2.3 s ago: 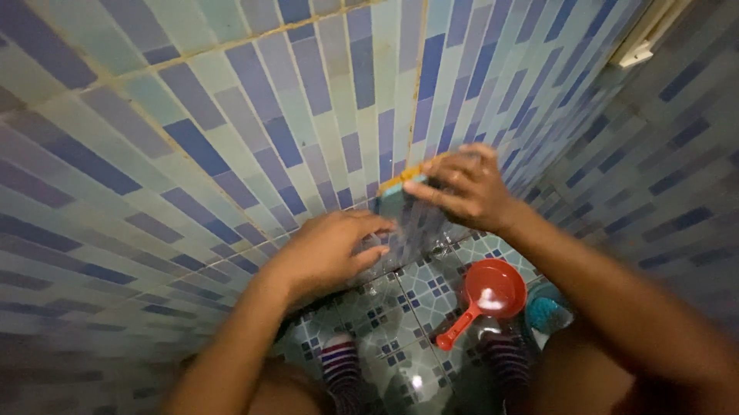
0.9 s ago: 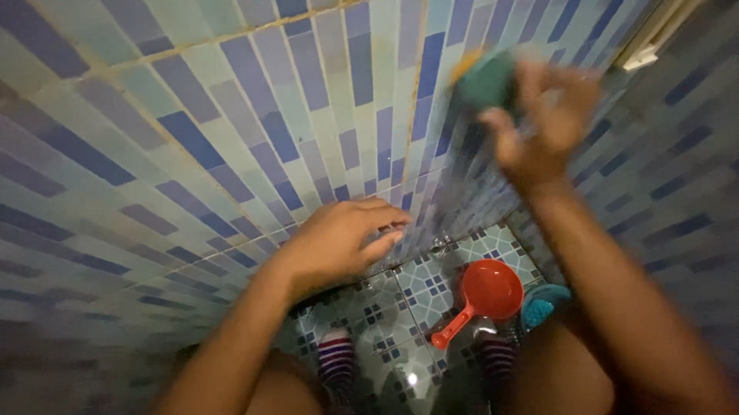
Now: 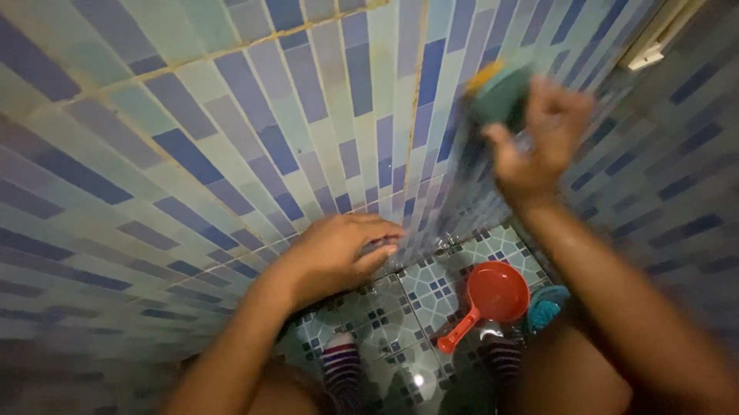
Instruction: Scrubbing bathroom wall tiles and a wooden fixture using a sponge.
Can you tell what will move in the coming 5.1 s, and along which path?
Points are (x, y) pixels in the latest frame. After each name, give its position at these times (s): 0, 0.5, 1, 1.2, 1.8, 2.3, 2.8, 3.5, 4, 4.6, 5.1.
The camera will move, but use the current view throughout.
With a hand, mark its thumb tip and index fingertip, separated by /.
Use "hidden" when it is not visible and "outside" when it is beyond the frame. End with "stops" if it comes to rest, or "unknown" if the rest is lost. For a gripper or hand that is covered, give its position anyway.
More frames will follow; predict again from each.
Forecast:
teal scrub brush with yellow bristles: (500, 93) (510, 99) (442, 175) (517, 108) (533, 112) (541, 110) (468, 173) (428, 202) (415, 199) (463, 126) (475, 144)
left hand: (393, 246)/(404, 237) (406, 247)/(417, 238) (429, 242)/(429, 242) (422, 243)/(423, 241) (442, 245)/(445, 242) (462, 248)/(465, 242) (462, 250)/(458, 248) (421, 251)/(427, 247) (396, 256)/(404, 249) (398, 260)/(407, 252) (416, 259)/(421, 255)
right hand: (489, 120)/(531, 83) (511, 119)/(525, 90) (454, 176)/(450, 178) (514, 125)/(537, 98) (520, 131)/(549, 105) (532, 131)/(558, 106) (484, 159)/(489, 167) (444, 204)/(432, 202) (427, 208)/(421, 204) (462, 146)/(485, 130) (479, 149)/(495, 150)

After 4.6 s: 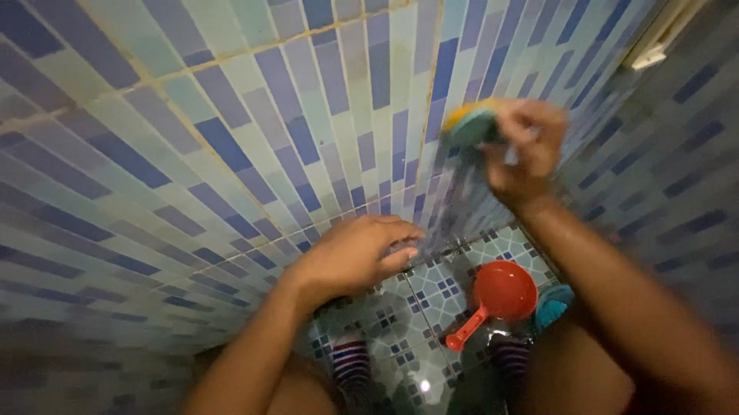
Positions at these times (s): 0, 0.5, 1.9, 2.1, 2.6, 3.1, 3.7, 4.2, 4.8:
teal scrub brush with yellow bristles: (473, 123) (485, 140) (506, 153) (480, 175) (454, 170) (571, 96) (540, 52) (438, 141) (498, 153)
left hand: (411, 248)/(419, 243) (428, 249)/(433, 246) (482, 232)/(482, 229) (486, 233)/(484, 230) (473, 235)/(463, 238) (432, 239)/(432, 236) (397, 252)/(399, 244) (373, 255)/(378, 251) (439, 250)/(437, 245)
right hand: (472, 142)/(494, 126) (489, 145)/(504, 146) (498, 169)/(514, 148) (498, 177)/(487, 170) (459, 174)/(465, 162) (547, 119)/(597, 81) (519, 91)/(563, 60) (447, 149)/(467, 146) (517, 155)/(501, 147)

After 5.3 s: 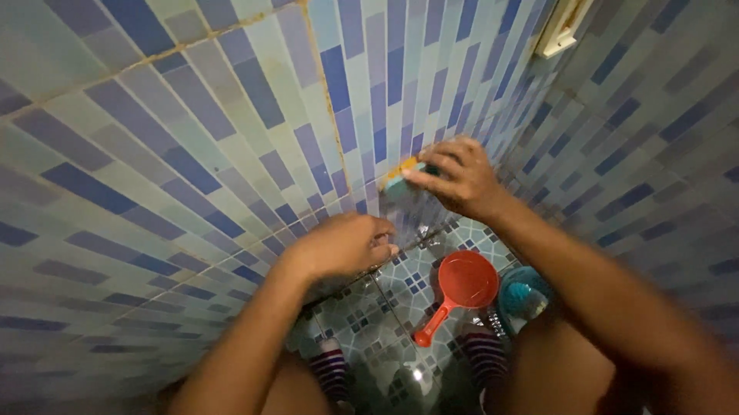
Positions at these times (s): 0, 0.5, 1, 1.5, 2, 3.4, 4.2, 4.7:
teal scrub brush with yellow bristles: (405, 175) (449, 130) (471, 120) (441, 141) (361, 194) (455, 136) (483, 191) (457, 271)
left hand: (391, 255)/(390, 249) (385, 250)/(386, 246) (394, 252)/(395, 245) (390, 260)/(390, 255) (367, 266)/(366, 260) (401, 268)/(398, 263) (405, 252)/(404, 250) (417, 284)/(415, 283)
right hand: (419, 173)/(409, 170) (457, 138)/(470, 113) (471, 136)/(489, 96) (448, 136)/(454, 126) (378, 182)/(358, 190) (456, 139)/(468, 122) (492, 211)/(487, 181) (464, 276)/(470, 272)

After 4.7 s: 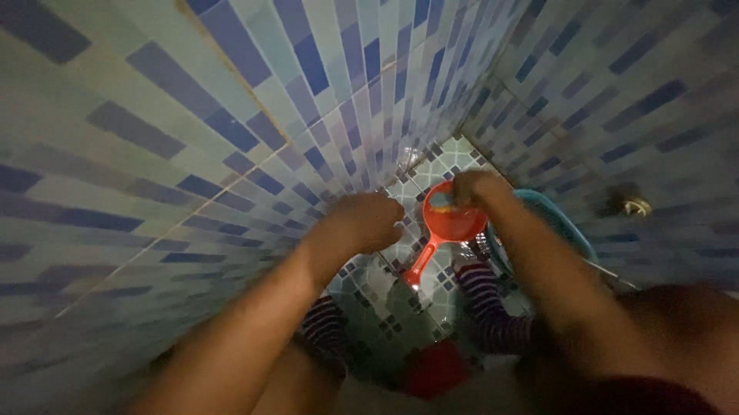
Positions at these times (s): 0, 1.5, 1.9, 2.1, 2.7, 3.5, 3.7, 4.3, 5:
teal scrub brush with yellow bristles: (443, 201) (350, 115) (394, 83) (332, 153) (324, 172) (422, 108) (427, 66) (428, 85) (444, 59)
left hand: (399, 229)/(397, 226) (313, 229)/(320, 218) (296, 231)/(305, 227) (306, 224)/(309, 223) (313, 232)/(321, 231) (323, 225)/(330, 216) (318, 223)/(326, 220) (348, 206)/(350, 203) (348, 200)/(355, 197)
right hand: (452, 205)/(457, 200) (348, 135)/(374, 91) (360, 117)/(409, 87) (329, 162)/(361, 123) (325, 180)/(340, 146) (408, 107)/(439, 104) (406, 81)/(444, 70) (413, 93)/(446, 87) (416, 83)/(462, 55)

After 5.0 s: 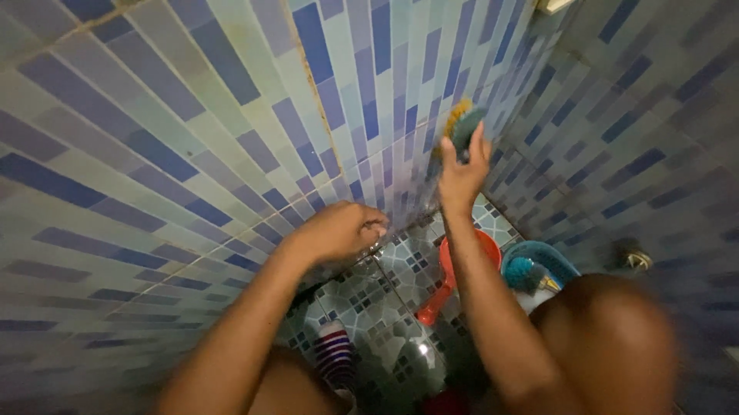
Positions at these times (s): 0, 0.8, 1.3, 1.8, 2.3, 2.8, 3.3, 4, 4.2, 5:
teal scrub brush with yellow bristles: (464, 127) (454, 131) (382, 206) (367, 209) (432, 181) (449, 181) (449, 182) (430, 198) (439, 158) (417, 106)
left hand: (378, 232)/(383, 232) (380, 237)/(381, 237) (348, 236)/(358, 234) (344, 266)/(350, 268) (360, 271)/(361, 274) (378, 259)/(382, 263) (386, 254)/(394, 255) (372, 260)/(373, 264) (367, 262)/(373, 259) (361, 252)/(362, 252)
right hand: (440, 144)/(479, 124) (430, 148)/(471, 128) (371, 218)/(398, 210) (357, 227)/(388, 203) (412, 194)/(443, 183) (441, 181)/(457, 181) (442, 180)/(444, 189) (426, 190)/(425, 205) (428, 158)/(447, 160) (392, 138)/(444, 101)

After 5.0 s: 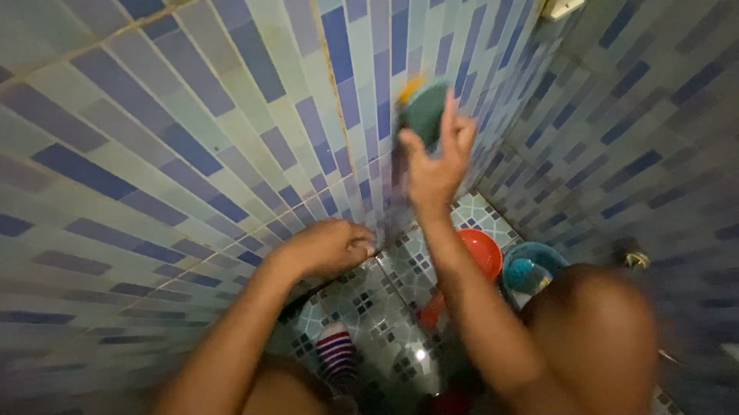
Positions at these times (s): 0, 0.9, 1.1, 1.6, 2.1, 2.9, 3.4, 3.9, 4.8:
teal scrub brush with yellow bristles: (424, 110) (395, 173) (462, 96) (376, 208) (462, 88) (458, 101) (385, 217) (356, 153) (360, 137)
left hand: (369, 251)/(369, 251) (373, 266)/(366, 270) (363, 266)/(357, 273) (382, 269)/(371, 281) (370, 271)/(353, 282) (360, 264)/(356, 268) (362, 264)/(354, 269) (358, 271)/(355, 274) (359, 272)/(345, 280)
right hand: (399, 140)/(449, 105) (387, 185)/(419, 155) (434, 121)/(479, 97) (378, 211)/(389, 187) (439, 117)/(484, 85) (434, 126)/(479, 99) (383, 222)/(398, 195) (354, 171)/(383, 137) (347, 165)/(385, 121)

